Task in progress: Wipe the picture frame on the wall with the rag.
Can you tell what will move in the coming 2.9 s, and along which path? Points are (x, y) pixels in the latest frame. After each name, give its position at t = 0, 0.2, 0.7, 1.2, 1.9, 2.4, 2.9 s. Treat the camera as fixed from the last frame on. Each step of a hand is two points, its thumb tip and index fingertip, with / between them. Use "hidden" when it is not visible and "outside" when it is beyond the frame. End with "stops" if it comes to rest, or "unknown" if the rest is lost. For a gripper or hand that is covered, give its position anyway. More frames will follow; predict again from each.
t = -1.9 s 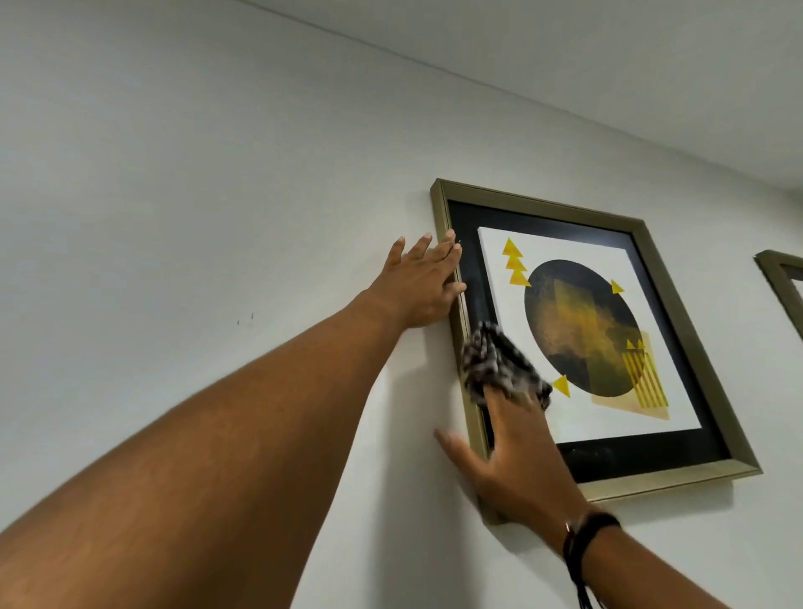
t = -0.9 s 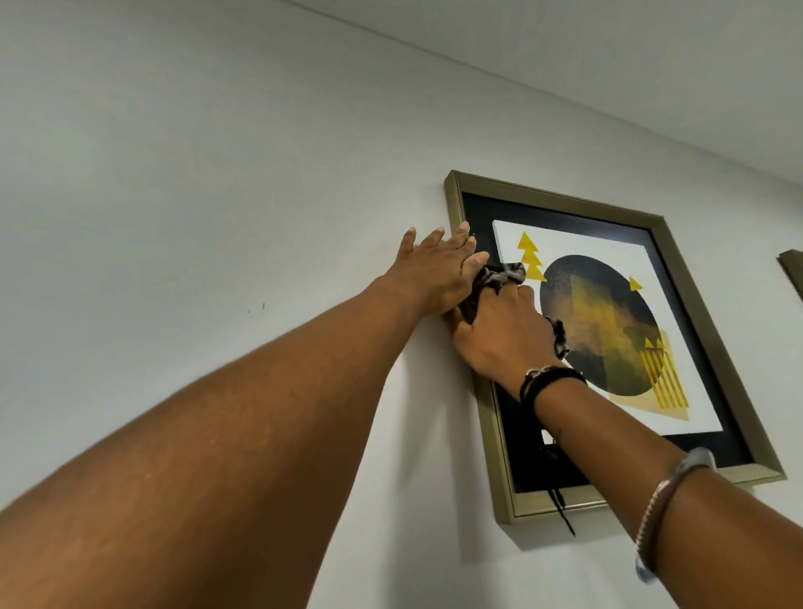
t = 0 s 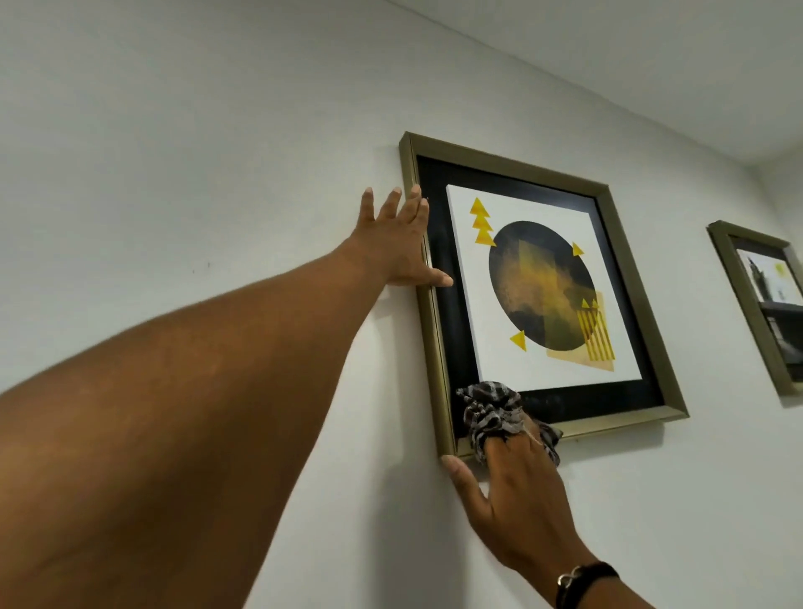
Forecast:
black and white checkered rag: (502, 419) (543, 415) (631, 407) (473, 417) (467, 282) (487, 417) (614, 408)
left hand: (449, 277)/(425, 195) (447, 278)/(423, 195) (445, 264)/(424, 197) (449, 234)/(424, 201) (469, 224)/(426, 202) (460, 250)/(426, 195) (452, 289)/(423, 196)
right hand: (449, 454)/(473, 439) (506, 442)/(515, 419) (586, 371)/(590, 400) (385, 387)/(427, 378) (391, 276)/(420, 237) (456, 482)/(456, 411) (590, 430)/(593, 424)

